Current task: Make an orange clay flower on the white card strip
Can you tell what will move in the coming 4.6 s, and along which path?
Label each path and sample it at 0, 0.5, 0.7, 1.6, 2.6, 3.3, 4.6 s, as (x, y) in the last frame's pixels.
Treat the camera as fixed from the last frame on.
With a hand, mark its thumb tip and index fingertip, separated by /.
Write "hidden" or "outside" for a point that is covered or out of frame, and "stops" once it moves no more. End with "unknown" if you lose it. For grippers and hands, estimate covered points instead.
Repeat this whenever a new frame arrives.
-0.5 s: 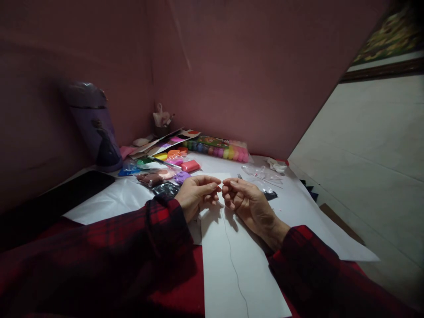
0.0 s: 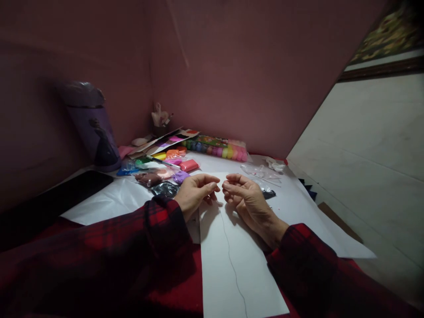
small orange clay piece: (223, 186) (221, 187) (220, 188) (217, 189) (222, 186) (229, 182) (233, 190)
left hand: (223, 183)/(221, 183) (222, 188)/(223, 190) (220, 189)/(222, 192) (208, 182)/(206, 186) (222, 189)/(219, 194) (219, 177)/(223, 181) (222, 199)/(237, 173)
right hand: (224, 184)/(229, 177) (222, 185)/(230, 179) (221, 187)/(229, 181) (224, 184)/(230, 180) (226, 184)/(232, 179) (230, 181)/(230, 183) (237, 195)/(237, 187)

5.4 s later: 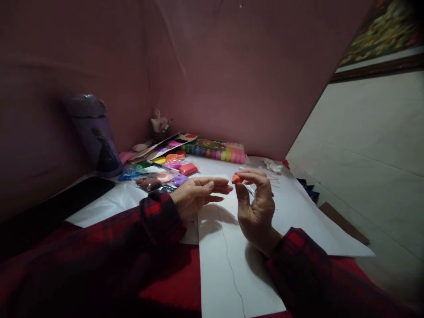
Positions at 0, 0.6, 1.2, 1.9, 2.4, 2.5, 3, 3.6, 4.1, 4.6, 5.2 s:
small orange clay piece: (237, 178) (218, 185) (220, 187) (218, 184) (218, 182) (219, 181) (215, 184) (217, 187) (217, 187) (219, 181) (215, 189)
left hand: (219, 184)/(229, 182) (222, 183)/(221, 187) (222, 184)/(219, 191) (222, 186)/(219, 186) (215, 182)/(211, 179) (216, 182)/(212, 180) (222, 185)/(219, 185) (221, 184)/(218, 186) (223, 187)/(219, 188) (213, 181)/(210, 179) (222, 187)/(219, 186)
right hand: (238, 185)/(238, 177) (222, 191)/(219, 180) (222, 187)/(220, 186) (221, 187)/(219, 187) (228, 180)/(228, 181) (228, 179)/(230, 179) (221, 186)/(219, 184) (220, 188)/(219, 187) (218, 189)/(218, 189) (227, 179)/(231, 180) (216, 190)/(217, 187)

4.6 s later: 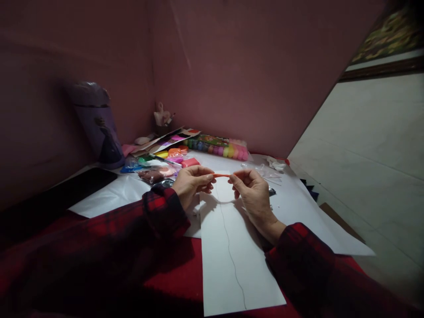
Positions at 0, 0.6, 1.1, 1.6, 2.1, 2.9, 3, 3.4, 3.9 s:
small orange clay piece: (222, 176) (218, 183) (219, 181) (220, 182) (223, 179) (219, 184) (219, 183) (220, 185) (221, 179)
left hand: (217, 176)/(214, 174) (226, 182)/(222, 180) (225, 178)/(221, 179) (226, 184)/(222, 184) (224, 180)/(222, 174) (226, 182)/(221, 184) (225, 182)/(221, 182) (226, 179)/(220, 186) (220, 177)/(215, 177)
right hand: (231, 174)/(235, 175) (219, 184)/(221, 181) (221, 182)/(221, 181) (222, 182)/(225, 185) (224, 180)/(227, 180) (221, 184)/(221, 185) (221, 184)/(221, 183) (221, 184)/(221, 185) (223, 181)/(223, 178)

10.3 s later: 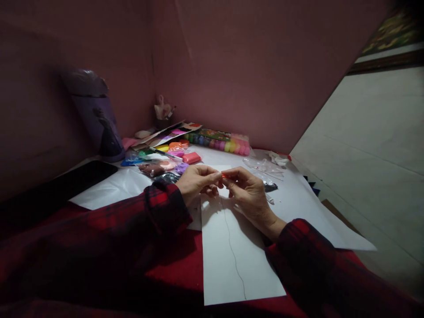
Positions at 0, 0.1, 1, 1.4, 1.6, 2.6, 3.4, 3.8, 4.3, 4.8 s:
left hand: (229, 173)/(222, 181) (229, 175)/(222, 180) (225, 173)/(220, 169) (228, 176)/(222, 179) (228, 174)/(223, 179) (219, 172)/(217, 171) (228, 172)/(221, 182) (220, 171)/(218, 172) (228, 175)/(224, 179) (227, 172)/(221, 179)
right hand: (222, 178)/(220, 177) (222, 178)/(220, 176) (227, 171)/(229, 172) (221, 178)/(221, 175) (223, 175)/(222, 177) (228, 171)/(230, 171) (221, 178)/(221, 180) (229, 172)/(230, 174) (222, 178)/(221, 176) (222, 177)/(222, 177)

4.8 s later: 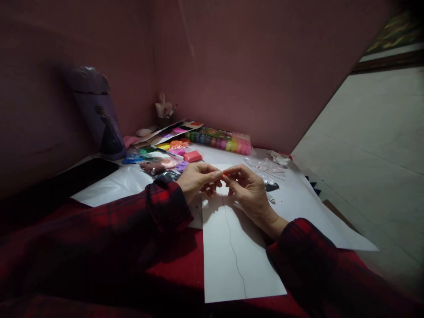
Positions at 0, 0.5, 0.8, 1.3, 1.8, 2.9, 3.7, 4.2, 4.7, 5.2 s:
right hand: (224, 175)/(224, 175) (223, 177)/(223, 179) (231, 169)/(233, 172) (227, 173)/(222, 174) (223, 176)/(222, 177) (222, 178)/(224, 178) (223, 177)/(223, 179) (223, 176)/(224, 178) (229, 170)/(229, 176) (225, 175)/(223, 172)

